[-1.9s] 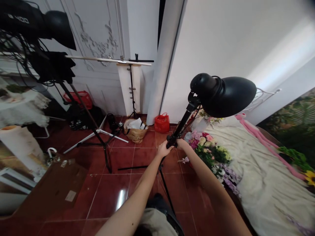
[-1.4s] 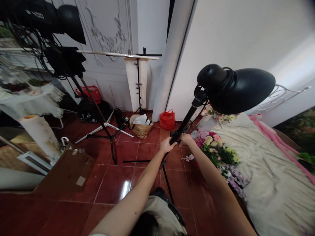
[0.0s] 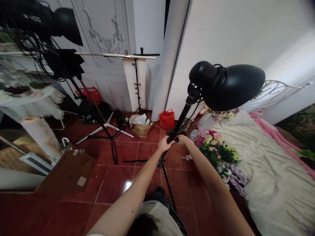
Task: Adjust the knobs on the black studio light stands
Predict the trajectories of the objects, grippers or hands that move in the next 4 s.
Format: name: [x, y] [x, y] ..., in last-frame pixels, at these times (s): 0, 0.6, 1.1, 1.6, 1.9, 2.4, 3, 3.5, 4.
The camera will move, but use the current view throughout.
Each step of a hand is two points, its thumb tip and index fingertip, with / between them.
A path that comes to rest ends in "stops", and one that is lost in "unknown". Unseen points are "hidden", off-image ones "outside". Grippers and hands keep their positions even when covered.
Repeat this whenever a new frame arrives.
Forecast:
black light stand with dome lamp: [181, 119] [181, 119] [182, 118] [188, 107] [194, 97] [192, 101] [191, 101] stops
right hand: [177, 144]/[176, 140] [176, 159]/[178, 145] [170, 130]/[170, 130] [173, 118]/[176, 121] [179, 106]/[181, 106] [179, 124]/[184, 116] [176, 142]/[177, 138] [179, 135]/[179, 134] [177, 135]/[176, 136]

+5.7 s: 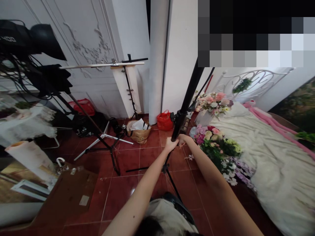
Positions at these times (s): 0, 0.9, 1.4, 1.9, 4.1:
right hand: [177, 144]/[179, 143] [179, 144]/[181, 144] [180, 143]/[179, 142] [186, 207]/[186, 207] unknown

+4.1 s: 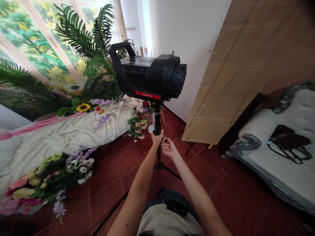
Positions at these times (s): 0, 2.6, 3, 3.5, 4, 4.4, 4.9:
black light stand with ZHEYU studio light: [157, 121] [157, 116] [157, 102] [156, 101] [156, 104] stops
right hand: [165, 138]/[165, 138] [150, 125]/[154, 124] [147, 108]/[150, 106] [153, 109]/[153, 103] [164, 143]/[168, 143] [167, 139]/[166, 145] [162, 146]/[165, 143]

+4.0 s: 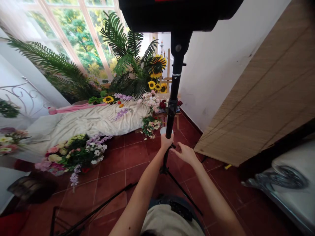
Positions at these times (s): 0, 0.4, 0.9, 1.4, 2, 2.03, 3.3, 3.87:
right hand: [173, 149]/[177, 149] [176, 145]/[174, 151] [170, 151]/[174, 148] [176, 143]/[173, 154] [176, 145]/[174, 151] stops

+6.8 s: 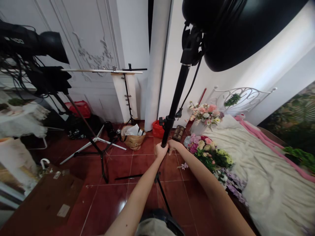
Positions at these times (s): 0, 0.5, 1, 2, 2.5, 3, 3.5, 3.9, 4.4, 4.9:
black light stand with dome lamp: [173, 110] [173, 110] [175, 111] [174, 112] [173, 114] [173, 111] [171, 121] [169, 129] stops
left hand: [169, 144]/[167, 146] [167, 143]/[167, 146] [167, 143]/[166, 147] [167, 143]/[166, 146] [167, 143]/[166, 147] [167, 145]/[166, 145] [167, 153]/[165, 149] [167, 154]/[166, 149] unknown
right hand: [169, 152]/[169, 148] [169, 151]/[168, 149] [167, 149]/[166, 146] [169, 151]/[168, 150] [169, 146]/[179, 133] [163, 121]/[166, 121] [163, 134]/[163, 134] [160, 143]/[160, 142] [162, 154]/[166, 145] [165, 153]/[166, 148]

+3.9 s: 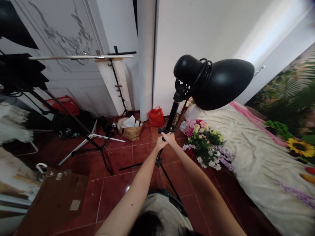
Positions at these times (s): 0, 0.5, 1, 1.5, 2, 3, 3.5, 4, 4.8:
black light stand with dome lamp: [172, 117] [172, 117] [173, 117] [172, 118] [172, 117] [172, 119] [170, 121] [174, 135] hidden
right hand: [163, 132]/[163, 131] [167, 143]/[169, 133] [169, 141]/[169, 136] [171, 134]/[170, 135] [168, 134]/[169, 137] unknown

